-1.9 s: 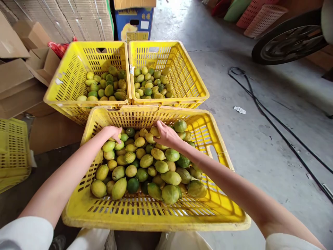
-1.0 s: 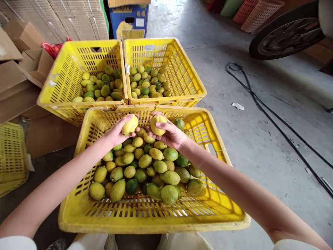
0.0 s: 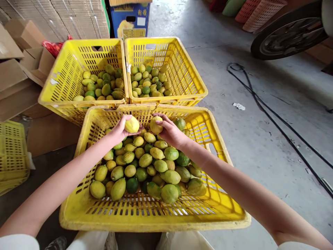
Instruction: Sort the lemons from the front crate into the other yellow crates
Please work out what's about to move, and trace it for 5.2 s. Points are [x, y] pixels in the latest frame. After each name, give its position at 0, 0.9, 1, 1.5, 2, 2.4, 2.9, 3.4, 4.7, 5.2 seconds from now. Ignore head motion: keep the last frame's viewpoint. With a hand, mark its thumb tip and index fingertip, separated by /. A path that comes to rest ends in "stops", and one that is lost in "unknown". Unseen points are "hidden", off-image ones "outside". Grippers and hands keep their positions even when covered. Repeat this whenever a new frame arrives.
yellow lemon: [132, 125] [130, 133] [131, 130] [134, 131] [135, 131] [136, 134] [136, 130] [136, 130] [135, 124] [139, 123]
yellow lemon: [156, 125] [160, 130] [160, 131] [157, 134] [155, 132] [156, 132] [153, 133] [153, 130] [153, 127] [156, 122]
left hand: [132, 116]/[138, 121] [132, 121]/[138, 127] [131, 120]/[137, 124] [135, 120]/[139, 125] [142, 123]/[141, 124] [142, 125]/[138, 126] [141, 124]/[139, 123] [142, 125]/[140, 123] [138, 117]/[139, 118] [139, 120]/[140, 118]

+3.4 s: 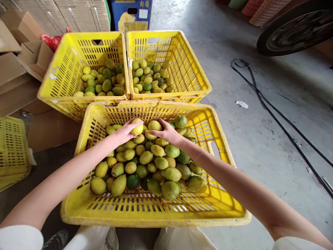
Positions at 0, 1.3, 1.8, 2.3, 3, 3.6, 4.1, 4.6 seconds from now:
yellow lemon: [137, 127] [136, 121] [140, 120] [139, 117] [135, 122] [127, 124] [137, 121] [138, 123]
yellow lemon: [155, 127] [154, 124] [157, 118] [159, 121] [161, 122] [164, 129] [160, 126] [159, 125]
left hand: [144, 121]/[141, 120] [139, 114]/[140, 115] [140, 116]/[141, 114] [133, 114]/[135, 111] [132, 115]/[137, 116] [127, 112]/[130, 116] [134, 116]/[138, 115] [134, 116]/[141, 115]
right hand: [148, 132]/[151, 123] [160, 120]/[153, 115] [159, 108]/[155, 112] [156, 117]/[158, 114] [158, 118]/[158, 116] [157, 122]/[159, 119] [156, 122]/[157, 121] [161, 120]/[159, 115]

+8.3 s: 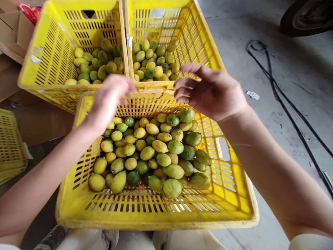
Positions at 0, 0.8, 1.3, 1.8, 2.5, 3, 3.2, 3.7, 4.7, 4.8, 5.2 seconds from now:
small dark green lemon: [133, 178] [141, 176] [132, 122] [134, 122] [135, 125] [131, 123] [133, 127] [136, 126] [135, 132] [136, 129] [139, 126]
large light green lemon: [175, 147] [173, 143] [173, 122] [168, 119] [163, 119] [166, 126] [169, 127] [173, 127] [172, 122] [171, 122] [168, 125]
left hand: [144, 121]/[146, 119] [141, 185]/[143, 177] [129, 113]/[136, 114] [135, 115]/[138, 111] [137, 110]/[141, 116] [133, 112]/[138, 120] [133, 118]/[137, 120] [136, 119]/[140, 119] [142, 135]/[137, 132] [140, 134]/[135, 129] [146, 122]/[139, 120]
right hand: [195, 71]/[184, 73] [170, 153]/[163, 139] [173, 108]/[173, 112] [163, 108]/[165, 110] [161, 111]/[156, 115] [162, 115]/[162, 116] [163, 113]/[162, 117] [171, 110]/[165, 117] [166, 119]/[170, 112] [168, 120]/[170, 113] [163, 129]/[162, 119]

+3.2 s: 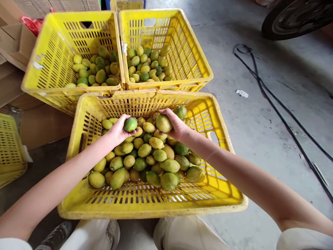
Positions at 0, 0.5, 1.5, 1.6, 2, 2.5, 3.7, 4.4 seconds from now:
left hand: [130, 116]/[133, 118] [133, 117]/[136, 118] [139, 133]/[134, 130] [137, 131]/[132, 127] [142, 120]/[136, 118] [135, 113]/[135, 116] [132, 117]/[128, 116] [128, 120]/[124, 118]
right hand: [157, 111]/[157, 114] [164, 108]/[160, 115] [160, 116]/[164, 110] [161, 116]/[163, 110] [157, 124]/[157, 116] [156, 117]/[154, 117] [154, 116]/[156, 118] [155, 120]/[158, 115]

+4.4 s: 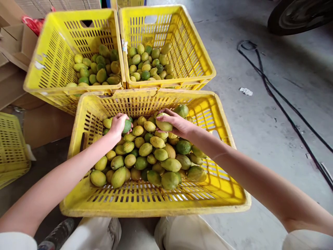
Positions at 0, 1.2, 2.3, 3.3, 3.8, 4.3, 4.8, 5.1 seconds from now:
small dark green lemon: [126, 126] [137, 120] [136, 118] [133, 124] [131, 119] [133, 117] [133, 115] [133, 119]
large light green lemon: [164, 122] [164, 121] [162, 117] [159, 122] [158, 119] [158, 110] [158, 113] [159, 118]
left hand: [129, 119]/[125, 117] [140, 114]/[138, 115] [135, 112]/[137, 112] [139, 118]/[139, 118] [134, 112]/[132, 112] [129, 111]/[131, 107] [128, 109]/[133, 107] [137, 112]/[135, 113]
right hand: [155, 119]/[160, 113] [156, 112]/[158, 111] [161, 111]/[159, 109] [152, 118]/[154, 116] [153, 110]/[155, 113] [163, 104]/[159, 103] [164, 102]/[157, 102] [156, 108]/[154, 111]

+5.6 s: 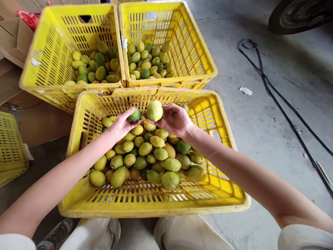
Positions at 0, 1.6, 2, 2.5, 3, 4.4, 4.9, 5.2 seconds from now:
small dark green lemon: [134, 115] [136, 131] [153, 72] [156, 57] stops
large light green lemon: [155, 111] [84, 70] stops
yellow lemon: [137, 130] [137, 130] [137, 130] [138, 128] [139, 129] [139, 139] [126, 140] [125, 147]
oval yellow lemon: [149, 125] [149, 125] [149, 125] [148, 125] [150, 123] [165, 133] [167, 152] [161, 155]
left hand: [134, 109]/[134, 110] [139, 124]/[132, 122] [130, 69]/[141, 63] [143, 135]/[143, 127] [142, 134]/[140, 125] [146, 144]/[143, 131] [134, 135]/[135, 135] [136, 135]/[134, 145]
right hand: [160, 106]/[156, 102] [151, 59]/[147, 85] [159, 106]/[169, 118] [146, 130]/[144, 120] [147, 129]/[146, 123] [160, 139]/[157, 127] [162, 140]/[158, 148] [155, 141]/[155, 142]

